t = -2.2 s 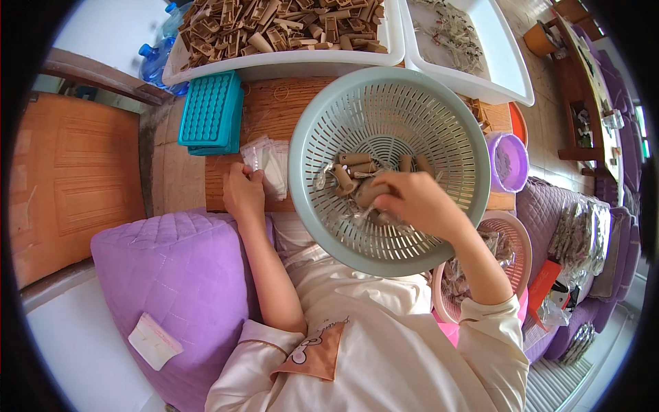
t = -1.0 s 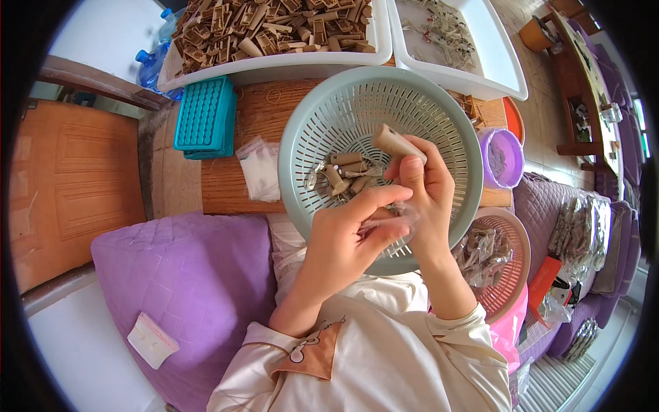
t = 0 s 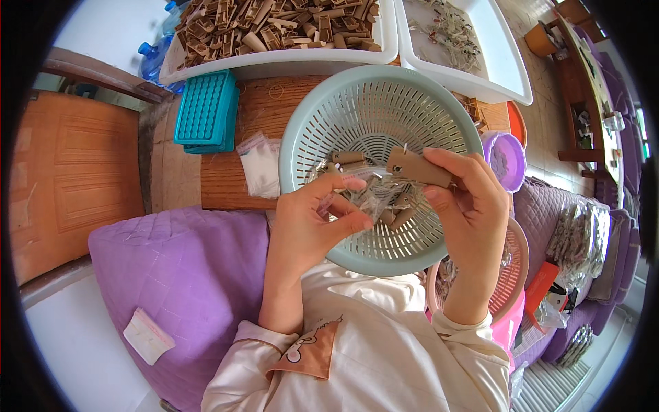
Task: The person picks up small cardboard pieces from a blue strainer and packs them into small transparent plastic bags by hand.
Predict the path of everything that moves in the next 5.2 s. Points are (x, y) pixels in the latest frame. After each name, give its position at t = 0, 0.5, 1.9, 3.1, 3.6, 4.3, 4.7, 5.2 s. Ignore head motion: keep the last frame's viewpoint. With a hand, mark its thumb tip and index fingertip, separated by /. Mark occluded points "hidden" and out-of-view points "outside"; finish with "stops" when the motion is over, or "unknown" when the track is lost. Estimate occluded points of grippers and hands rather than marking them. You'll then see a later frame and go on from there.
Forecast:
brown cardboard piece with cord: (417, 168) (412, 172) (399, 201) (402, 208) (389, 206) (367, 220) (370, 212) (392, 213)
small transparent plastic bag: (362, 196) (369, 209) (370, 211) (375, 208) (370, 217) (374, 217) (381, 205) (385, 211)
left hand: (368, 221)/(359, 187) (366, 235)/(365, 190) (387, 229)/(379, 180) (377, 225)/(342, 195) (395, 228)/(381, 189) (370, 198)/(361, 159) (370, 203)/(360, 161) (399, 241)/(394, 186)
right hand: (427, 188)/(433, 148) (424, 188)/(426, 159) (412, 200)/(415, 183) (423, 215)/(423, 186) (411, 198)/(402, 184) (387, 224)/(375, 187) (413, 210)/(401, 173) (416, 183)/(418, 174)

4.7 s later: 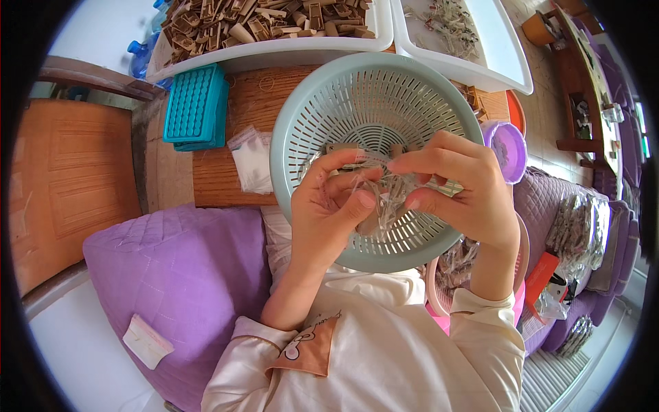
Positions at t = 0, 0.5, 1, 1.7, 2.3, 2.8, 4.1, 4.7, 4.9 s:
brown cardboard piece with cord: (368, 208) (391, 209) (373, 199) (384, 189) (390, 214) (395, 237) hidden hidden hidden
small transparent plastic bag: (379, 201) (383, 207) (386, 199) (395, 182) (395, 229) (400, 230) hidden hidden hidden
brown cardboard piece with cord: (332, 169) (332, 169) (332, 169) (332, 169) (332, 169) (332, 169) (332, 169) (332, 164) (355, 120)
left hand: (368, 200)/(355, 154) (398, 238)/(392, 179) (385, 208)/(372, 159) (372, 196)/(370, 159) (386, 201)/(394, 182) (299, 167)/(295, 153) unknown
right hand: (413, 206)/(399, 167) (416, 178)/(417, 168) (399, 226)/(406, 198) (406, 164)/(393, 155) (394, 214)/(389, 197) (412, 219)/(402, 199) (502, 260)/(502, 249) (332, 175)/(340, 155) (372, 141)/(363, 121)

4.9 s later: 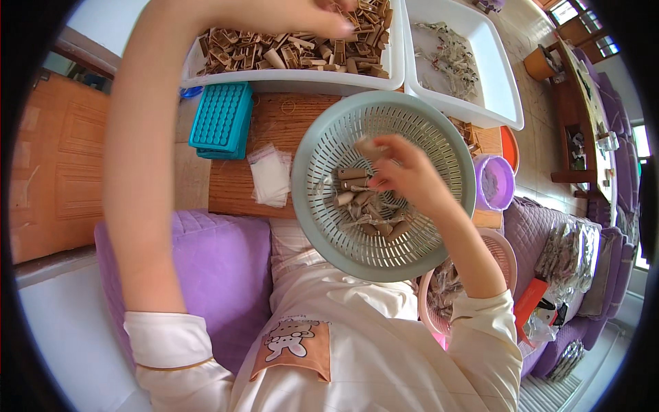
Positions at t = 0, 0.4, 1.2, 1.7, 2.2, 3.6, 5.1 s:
brown cardboard piece with cord: (371, 148) (459, 151) (399, 203) (391, 200) (390, 183) (367, 208) hidden
small transparent plastic bag: hidden (270, 170) (270, 170) (270, 171) (280, 166) (360, 238) (371, 225)
left hand: (346, 34)/(341, 3) (423, 207)/(420, 190) (263, 169)/(247, 170) (260, 178)/(253, 178) (285, 185)/(270, 172) (360, 241)/(359, 194) (358, 204)/(369, 189)
right hand: (382, 167)/(376, 150) (471, 166)/(449, 141) (405, 216)/(397, 196) (400, 212)/(393, 194) (399, 204)/(398, 170) (376, 202)/(376, 185) (372, 221)/(370, 201)

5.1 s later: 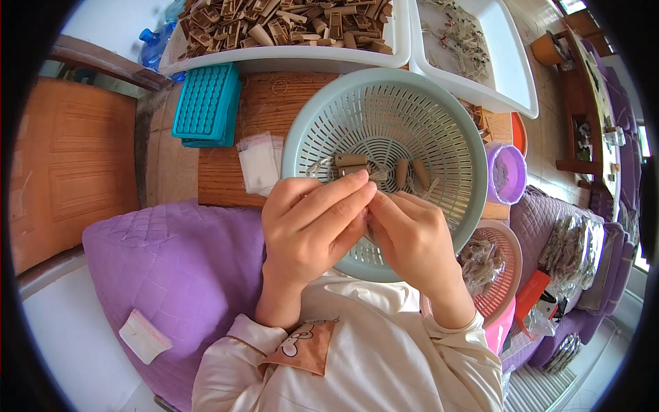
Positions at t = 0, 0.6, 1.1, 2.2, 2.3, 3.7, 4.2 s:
brown cardboard piece with cord: hidden (366, 240) (446, 236) hidden hidden hidden hidden
small transparent plastic bag: (369, 229) (376, 236) (452, 233) hidden hidden hidden hidden
brown cardboard piece with cord: (350, 160) (350, 160) (350, 160) (361, 140) (367, 133) (405, 184) (409, 196)
small transparent plastic bag: hidden hidden (261, 161) (255, 158) (256, 158) (370, 208) (375, 214)
left hand: (353, 203)/(366, 188) (352, 212)/(351, 181) (358, 227)/(366, 218) (239, 162)/(235, 166) (238, 162)/(234, 166) (372, 232)/(356, 195) (372, 235)/(357, 200)
right hand: (369, 221)/(367, 199) (392, 224)/(377, 200) (484, 206)/(469, 219) (367, 154)/(367, 143) (370, 146)/(370, 134) (425, 201)/(434, 177) (438, 199)/(434, 173)

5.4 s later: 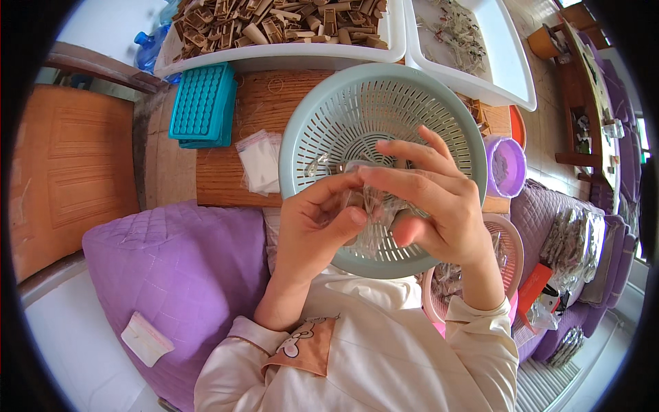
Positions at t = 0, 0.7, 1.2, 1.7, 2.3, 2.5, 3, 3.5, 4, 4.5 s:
brown cardboard piece with cord: (371, 206) (373, 204) (381, 217) (390, 230) (404, 265) (411, 260) hidden hidden hidden hidden
small transparent plastic bag: (375, 209) (379, 197) (381, 236) (390, 223) (415, 258) (421, 256) hidden hidden hidden hidden
brown cardboard piece with cord: (352, 168) (352, 168) (352, 168) (352, 168) (352, 168) (352, 168) (352, 168) (350, 166) (408, 138) (385, 198)
small transparent plastic bag: hidden hidden hidden hidden hidden (259, 158) (259, 158) (253, 158) (293, 195) (382, 207)
left hand: (363, 214)/(362, 173) (377, 223)/(375, 180) (367, 214)/(380, 200) (280, 170)/(274, 166) (391, 230)/(391, 222) (383, 230)/(390, 224) (257, 160)/(242, 164) (242, 163)/(238, 163) (277, 198)/(272, 166) (368, 209)/(359, 192)
right hand: (382, 217)/(375, 178) (390, 187)/(377, 168) (380, 228)/(375, 208) (401, 219)/(398, 200) (450, 224)/(417, 232) (461, 232)/(437, 251) (494, 225)/(495, 219) (360, 174)/(363, 164) (416, 147)/(393, 146) (392, 204)/(383, 185)

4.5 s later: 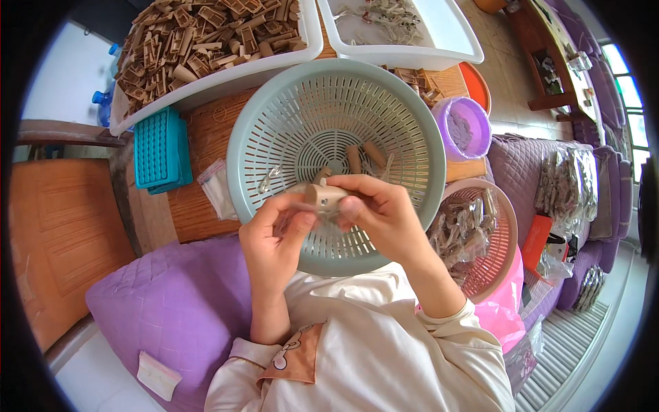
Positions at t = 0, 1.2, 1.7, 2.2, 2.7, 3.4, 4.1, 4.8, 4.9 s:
brown cardboard piece with cord: (326, 197) (329, 205) (326, 204) (327, 227) (309, 209) (318, 240) (316, 212) (330, 256) (331, 254)
small transparent plastic bag: (309, 209) (305, 204) (312, 202) (314, 233) (310, 218) (329, 231) (327, 197) (327, 243) (338, 235)
left hand: (315, 211)/(304, 197) (338, 229)/(307, 183) (332, 227)/(300, 197) (344, 241)/(327, 191) (328, 226)/(305, 172) (344, 216)/(327, 169) (292, 202)/(259, 180) (230, 184)/(227, 181) (232, 193)/(228, 188)
right hand: (339, 200)/(327, 184) (360, 188)/(353, 182) (360, 192)/(352, 181) (353, 230)/(343, 207) (352, 260)/(338, 179) (347, 231)/(339, 204) (341, 187)/(327, 175) (352, 230)/(342, 216) (359, 224)/(347, 209)

